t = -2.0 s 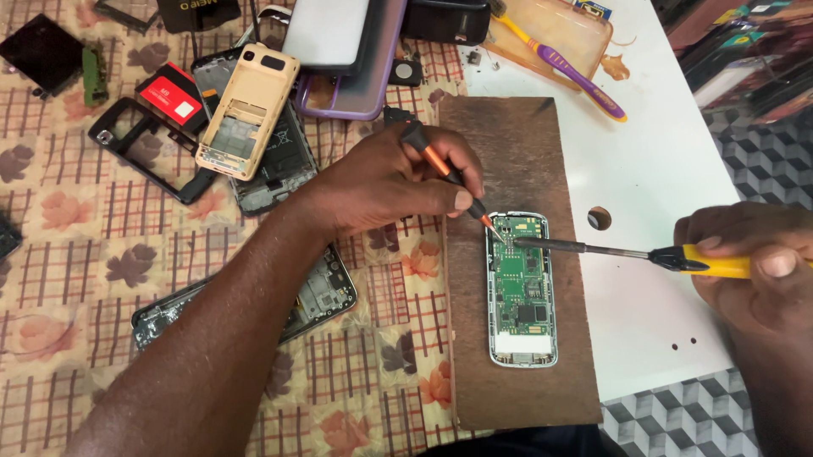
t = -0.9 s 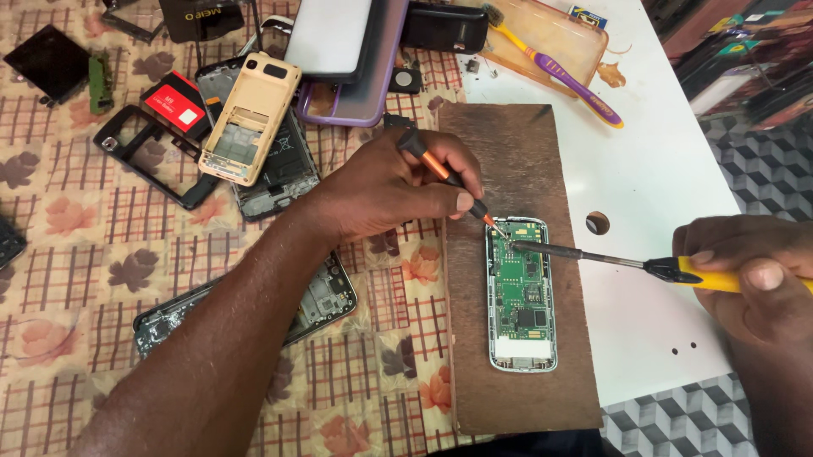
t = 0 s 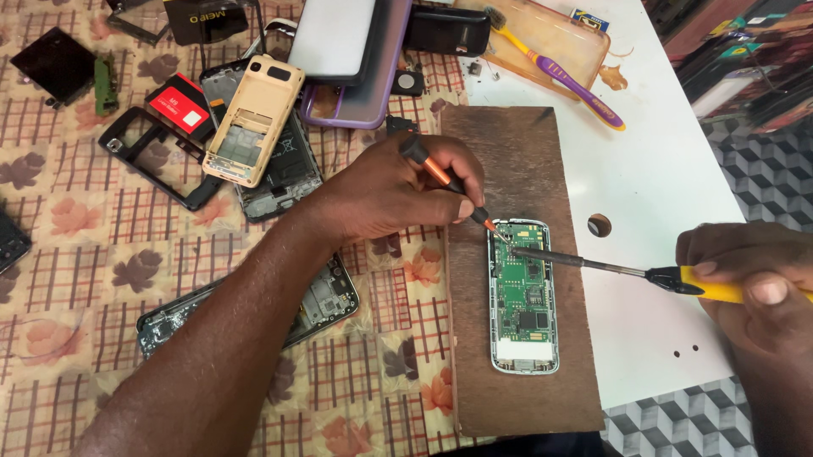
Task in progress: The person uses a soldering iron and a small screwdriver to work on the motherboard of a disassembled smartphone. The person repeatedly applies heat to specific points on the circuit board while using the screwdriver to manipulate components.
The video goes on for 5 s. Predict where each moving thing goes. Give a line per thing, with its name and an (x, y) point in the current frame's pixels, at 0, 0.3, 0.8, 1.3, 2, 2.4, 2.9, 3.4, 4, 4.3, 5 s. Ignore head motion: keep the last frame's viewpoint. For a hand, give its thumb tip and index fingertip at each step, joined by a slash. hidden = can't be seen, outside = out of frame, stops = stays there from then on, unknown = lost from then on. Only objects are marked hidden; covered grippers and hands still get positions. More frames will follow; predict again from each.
yellow-handled soldering iron: (664, 277) (666, 279) (662, 276) (674, 286) (685, 281) (680, 285) (678, 286) (698, 287) (692, 293) (690, 296) (709, 304)
small orange and black screwdriver: (450, 184) (451, 181) (458, 183) (458, 186) (458, 187) (458, 187) (464, 189) (470, 195) (498, 204) (492, 209) (490, 209)
left hand: (465, 211)/(473, 200) (465, 211)/(474, 195) (472, 222)/(472, 200) (467, 222)/(474, 197) (471, 221)/(474, 199) (468, 220)/(475, 199) (476, 222)/(478, 196) (474, 228)/(486, 206) (512, 237)/(513, 216) (501, 243)/(509, 223) (504, 241)/(509, 222)
right hand: (750, 281)/(706, 275) (752, 284)/(705, 278) (739, 277)/(701, 273) (774, 289)/(719, 282) (789, 286)/(730, 276) (773, 289)/(726, 276) (766, 292)/(720, 282) (780, 301)/(746, 283) (802, 289)/(740, 287) (796, 297)/(732, 288) outside/(763, 296)

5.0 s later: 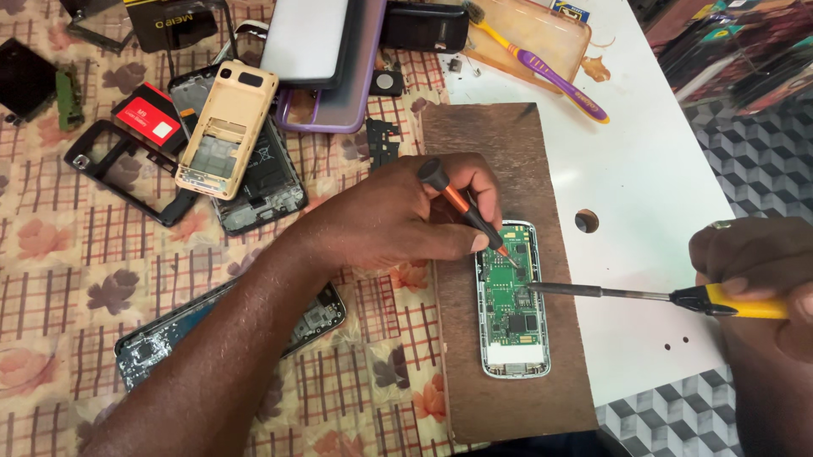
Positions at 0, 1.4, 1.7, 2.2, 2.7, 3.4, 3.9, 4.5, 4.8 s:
small orange and black screwdriver: (469, 213) (471, 228) (470, 227) (472, 226) (471, 226) (470, 226) (472, 225) (456, 196) (457, 194)
left hand: (484, 246)/(489, 225) (482, 264)/(492, 241) (482, 264)/(492, 242) (484, 265)/(492, 240) (484, 266)/(492, 241) (481, 266)/(490, 241) (483, 264)/(491, 239) (473, 232)/(477, 206) (470, 232)/(475, 206)
right hand: (812, 293)/(742, 289) (794, 344)/(731, 301) (763, 295)/(734, 285) (808, 332)/(743, 280) (800, 320)/(735, 280) (797, 310)/(746, 274) (801, 323)/(740, 283) (804, 297)/(739, 288) (807, 295)/(734, 281)

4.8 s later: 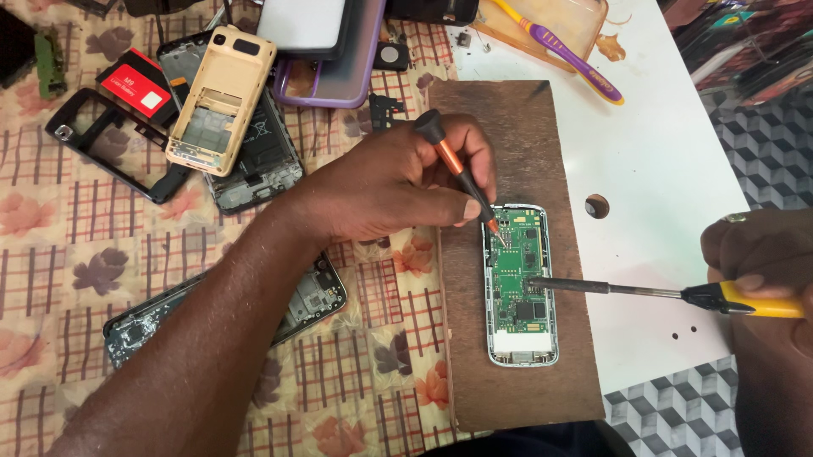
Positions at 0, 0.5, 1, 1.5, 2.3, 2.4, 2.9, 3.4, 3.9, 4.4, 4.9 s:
yellow-handled soldering iron: (700, 296) (701, 296) (709, 280) (694, 282) (699, 277) (699, 274) (692, 278) (693, 282) (688, 258) (683, 289) (669, 293)
right hand: outside/(741, 269) (809, 340)/(741, 284) (799, 296)/(738, 279) (799, 270)/(738, 276) (742, 309)/(724, 284) (751, 282)/(741, 261) (800, 281)/(735, 280) (788, 275)/(739, 276) (793, 284)/(735, 262) (769, 314)/(734, 285) (772, 322)/(714, 290)

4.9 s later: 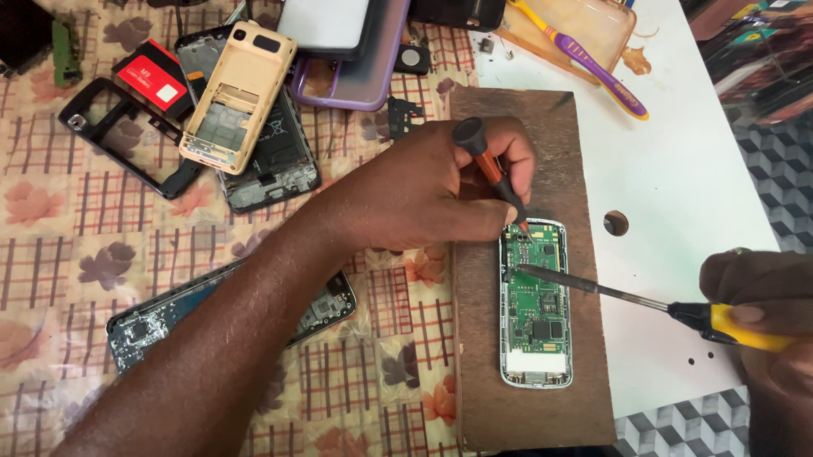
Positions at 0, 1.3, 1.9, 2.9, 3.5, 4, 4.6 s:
yellow-handled soldering iron: (687, 314) (674, 311) (688, 316) (684, 318) (684, 312) (683, 313) (692, 332)
left hand: (509, 222)/(515, 195) (502, 221)/(509, 196) (498, 221)/(498, 195) (497, 224)/(502, 194) stops
right hand: (796, 350)/(735, 313) (789, 341)/(724, 313) (804, 340)/(735, 321) (796, 346)/(730, 322) (802, 335)/(735, 316) (801, 341)/(730, 314) outside/(741, 329)

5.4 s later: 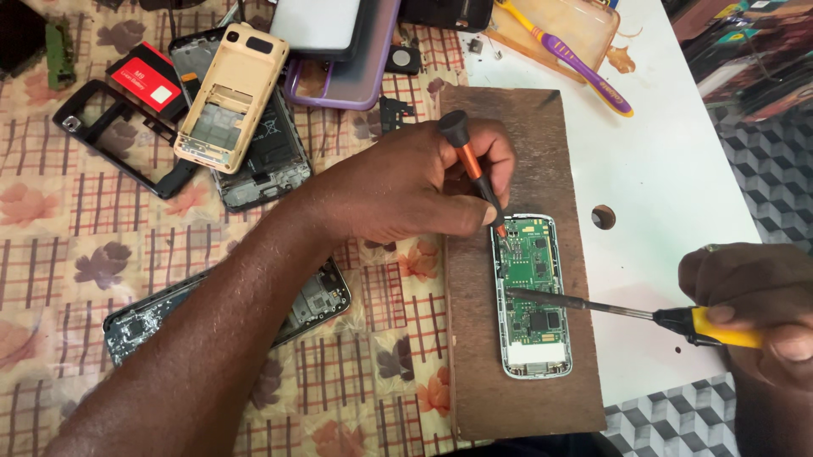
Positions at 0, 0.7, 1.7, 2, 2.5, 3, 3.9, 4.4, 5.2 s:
yellow-handled soldering iron: (672, 319) (674, 322) (680, 319) (673, 318) (670, 320) (675, 320) (665, 304) (661, 307) (659, 309)
small orange and black screwdriver: (479, 178) (480, 178) (481, 178) (481, 177) (482, 177) (481, 177) (480, 177) (473, 166) (521, 204)
left hand: (485, 219)/(493, 192) (487, 220)/(495, 190) (488, 218)/(495, 191) (487, 217)/(495, 190) (488, 218)/(496, 191) (485, 220)/(495, 192) (487, 219)/(495, 192) (482, 206)/(487, 182) (514, 247)/(520, 216)
right hand: (774, 332)/(716, 318) (781, 338)/(720, 321) (798, 345)/(729, 317) (786, 343)/(719, 318) (773, 334)/(715, 322) (781, 336)/(719, 319) (771, 324)/(707, 299) (756, 324)/(703, 309) (748, 325)/(699, 310)

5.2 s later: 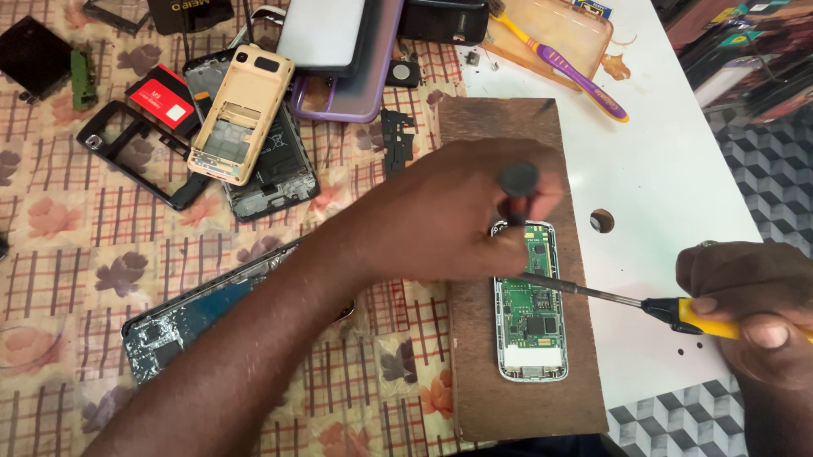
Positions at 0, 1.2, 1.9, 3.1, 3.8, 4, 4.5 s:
yellow-handled soldering iron: (661, 308) (662, 307) (684, 296) (685, 358) (704, 371) (711, 369) (686, 363)
small orange and black screwdriver: (517, 207) (503, 186) (516, 189) (528, 210) (531, 233) stops
left hand: (511, 250)/(516, 218) (504, 228)/(508, 184) (525, 229)/(527, 188) (539, 250)/(560, 204) (533, 282)/(541, 247) stops
right hand: (751, 324)/(702, 309) (761, 327)/(707, 312) (799, 295)/(735, 290) (806, 385)/(749, 366) (681, 372)/(769, 374) (680, 377)/(772, 382) (760, 382)/(754, 361)

